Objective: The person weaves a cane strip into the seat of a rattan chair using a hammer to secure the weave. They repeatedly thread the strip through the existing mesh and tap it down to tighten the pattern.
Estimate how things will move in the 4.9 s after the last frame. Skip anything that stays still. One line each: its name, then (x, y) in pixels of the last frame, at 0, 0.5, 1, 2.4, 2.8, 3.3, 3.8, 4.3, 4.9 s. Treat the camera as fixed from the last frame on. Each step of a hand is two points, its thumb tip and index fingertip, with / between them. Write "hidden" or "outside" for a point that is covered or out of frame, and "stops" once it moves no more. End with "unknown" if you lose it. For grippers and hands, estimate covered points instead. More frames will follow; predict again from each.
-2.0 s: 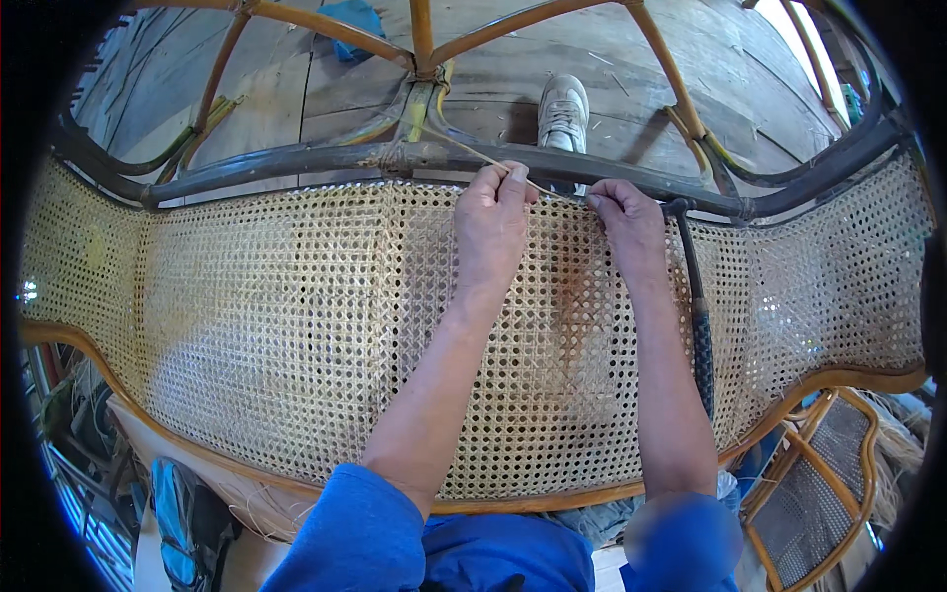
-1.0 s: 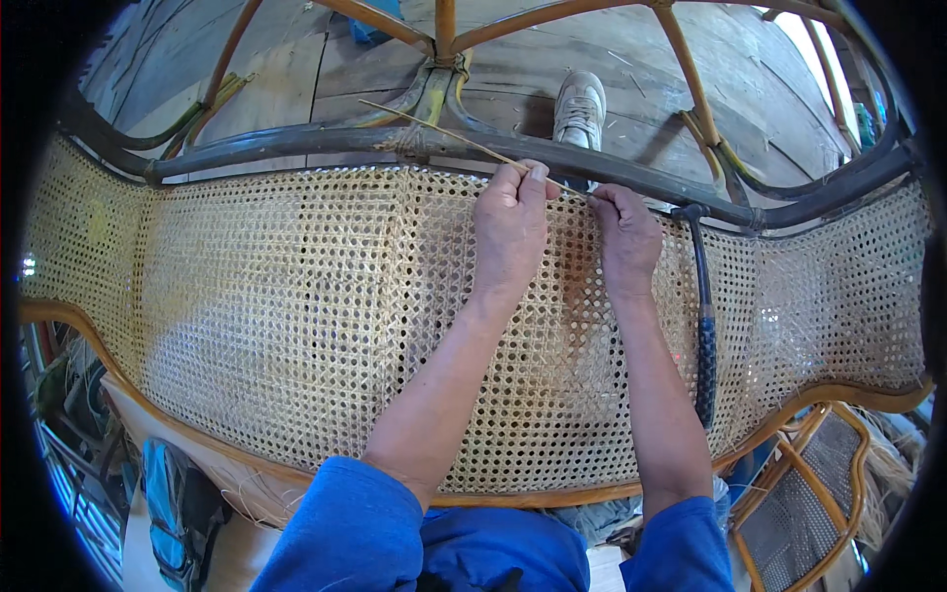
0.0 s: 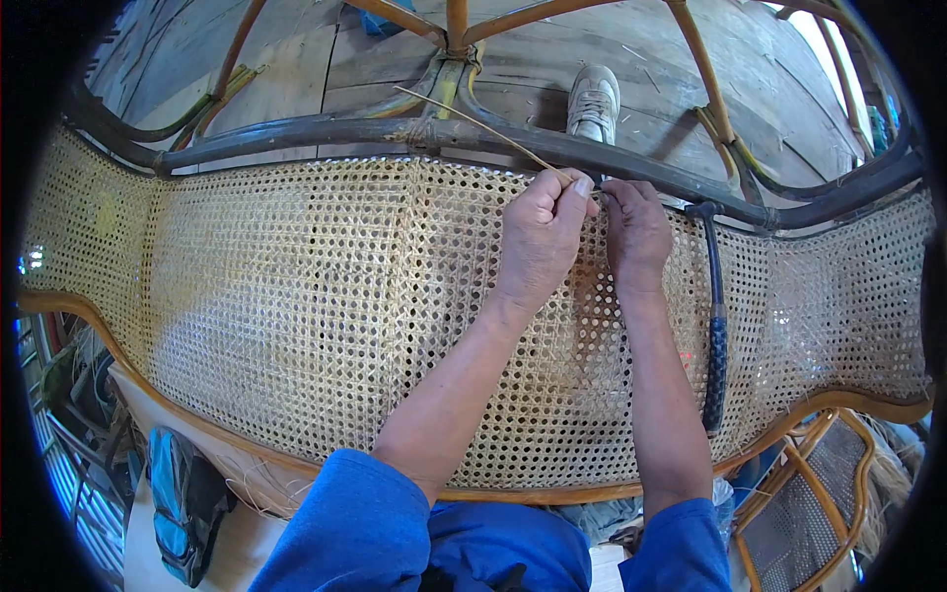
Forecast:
hammer with dark grip: (716, 293) (716, 293) (716, 293) (646, 284) (635, 288) (647, 289) (637, 291) (647, 292) (652, 294)
thin cane strip: (503, 138) (491, 138) (511, 154) (523, 150) (518, 144) (557, 143) (542, 132) (533, 131) (542, 129)
left hand: (584, 184)/(589, 187) (573, 178)/(579, 181) (554, 179)/(552, 171) (561, 179)/(557, 170) (567, 183)/(562, 174) (573, 182)/(566, 174) (574, 184)/(567, 176) (574, 184)/(564, 175) (585, 188)/(570, 186)
right hand: (609, 196)/(608, 183) (614, 206)/(605, 192) (604, 199)/(604, 190) (640, 299)/(635, 314) (631, 300)/(628, 317) (641, 297)/(635, 317) (636, 299)/(632, 314) (642, 297)/(636, 313) (647, 299)/(639, 316)

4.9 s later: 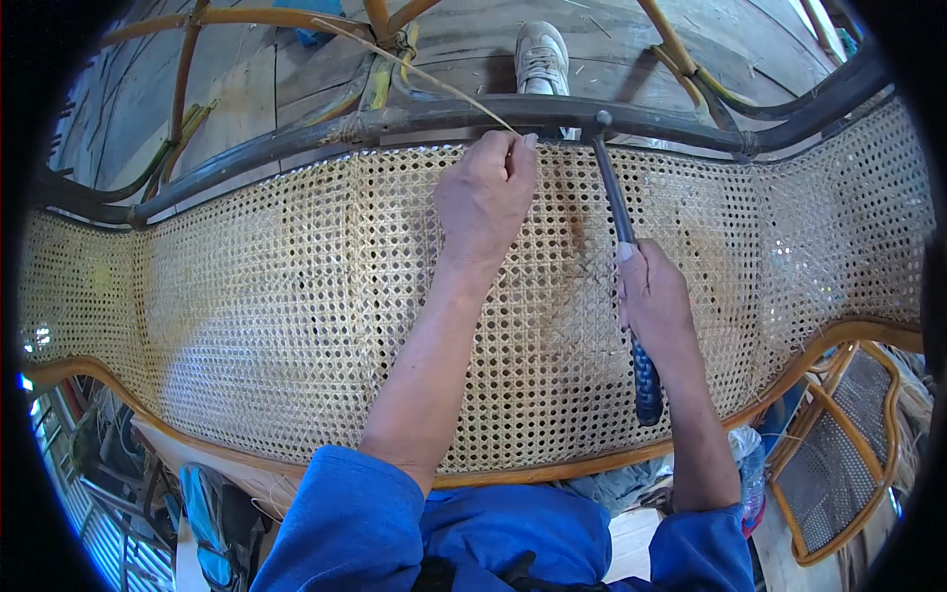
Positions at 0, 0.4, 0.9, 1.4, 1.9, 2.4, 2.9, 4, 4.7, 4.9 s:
hammer with dark grip: (626, 241) (659, 274) (690, 312) (684, 310) (734, 348) (786, 272) (769, 249) (763, 246) (756, 250) (764, 249)
thin cane strip: (456, 93) (451, 117) (444, 122) stops
left hand: (529, 144)/(516, 146) (585, 171)/(534, 142) (628, 234)/(582, 189) (581, 227)/(553, 190) (692, 215)/(695, 192) (707, 210)/(697, 173) stops
right hand: (622, 248)/(620, 268) (656, 272)/(637, 289) (684, 318)/(664, 322) (678, 313)/(659, 320) (708, 366)/(715, 359) (777, 294)/(778, 292) (762, 268)/(763, 272) (753, 261)/(758, 270) stops

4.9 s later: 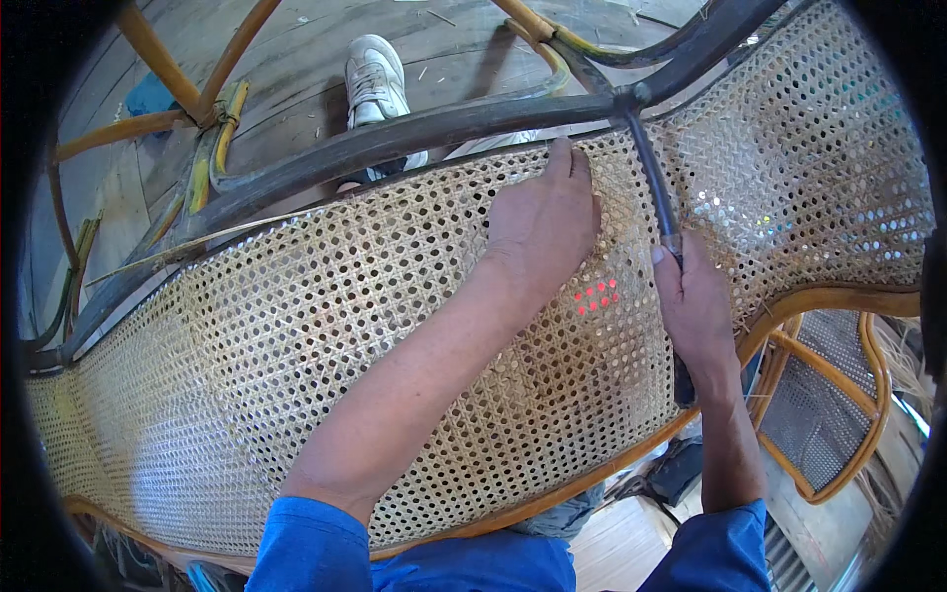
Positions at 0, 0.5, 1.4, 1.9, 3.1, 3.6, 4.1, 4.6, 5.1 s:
hammer with dark grip: (669, 232) (663, 231) (644, 242) (662, 230) (638, 244) (629, 246) (634, 244) (640, 240) (621, 250)
left hand: (591, 201)/(567, 158) (591, 201)/(568, 159) (577, 214)/(569, 182) (562, 225)/(568, 193) (566, 222)/(567, 194) (565, 226)/(567, 199) (559, 228)/(562, 202) (564, 230)/(567, 212) (568, 230)/(567, 215)
right hand: (657, 249)/(667, 258) (651, 250)/(663, 258) (639, 253)/(650, 263) (645, 252)/(653, 259) (629, 258)/(638, 265) (621, 263)/(632, 268) (624, 263)/(633, 270) (626, 259)/(635, 268) (617, 263)/(626, 275)

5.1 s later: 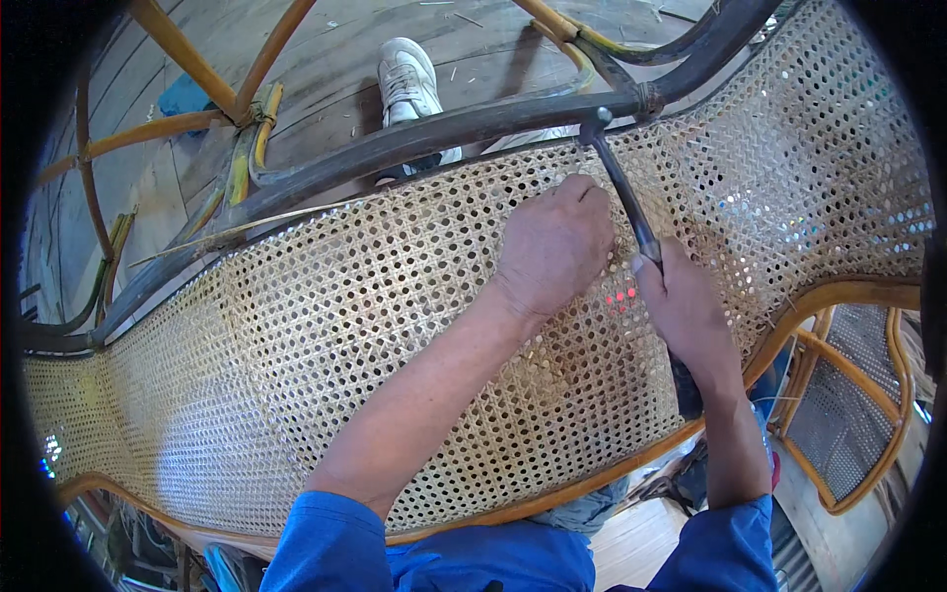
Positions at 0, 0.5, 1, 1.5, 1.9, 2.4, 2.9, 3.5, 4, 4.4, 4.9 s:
hammer with dark grip: (648, 243) (648, 239) (645, 236) (641, 238) (639, 240) (626, 247) (651, 254) (642, 235) (630, 240) (625, 246) (626, 236)
left hand: (596, 222)/(596, 208) (558, 207)/(545, 171) (556, 207)/(543, 173) (557, 205)/(544, 171) (556, 207)/(540, 174) (558, 199)/(543, 170) (592, 75)/(546, 95) (584, 90)/(566, 130) (580, 86)/(564, 125) stops
right hand: (644, 255)/(654, 267) (639, 255)/(649, 266) (635, 254)/(642, 266) (629, 259)/(641, 269) (625, 259)/(635, 273) (621, 265)/(629, 274) (647, 282)/(649, 266) (638, 273)/(641, 241) (632, 274)/(634, 242) (627, 279)/(628, 253) (626, 281)/(631, 239)

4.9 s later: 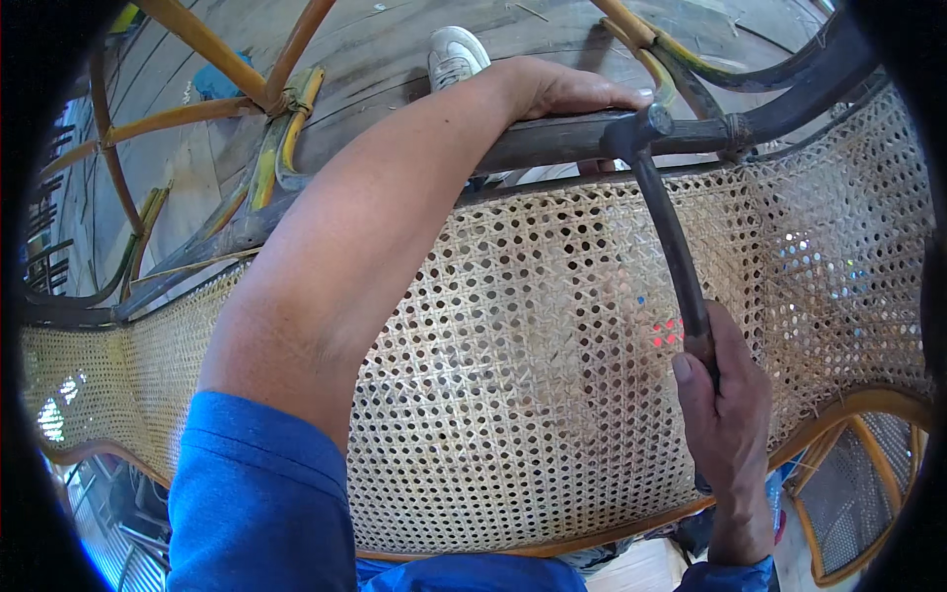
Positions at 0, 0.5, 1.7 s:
hammer with dark grip: (691, 305) (666, 306) (721, 497)
left hand: (653, 106)/(635, 144) (666, 104)/(640, 145) (550, 336)/(529, 336)
right hand: (681, 359)/(695, 309) (664, 348)/(672, 306) (679, 515)/(695, 508)

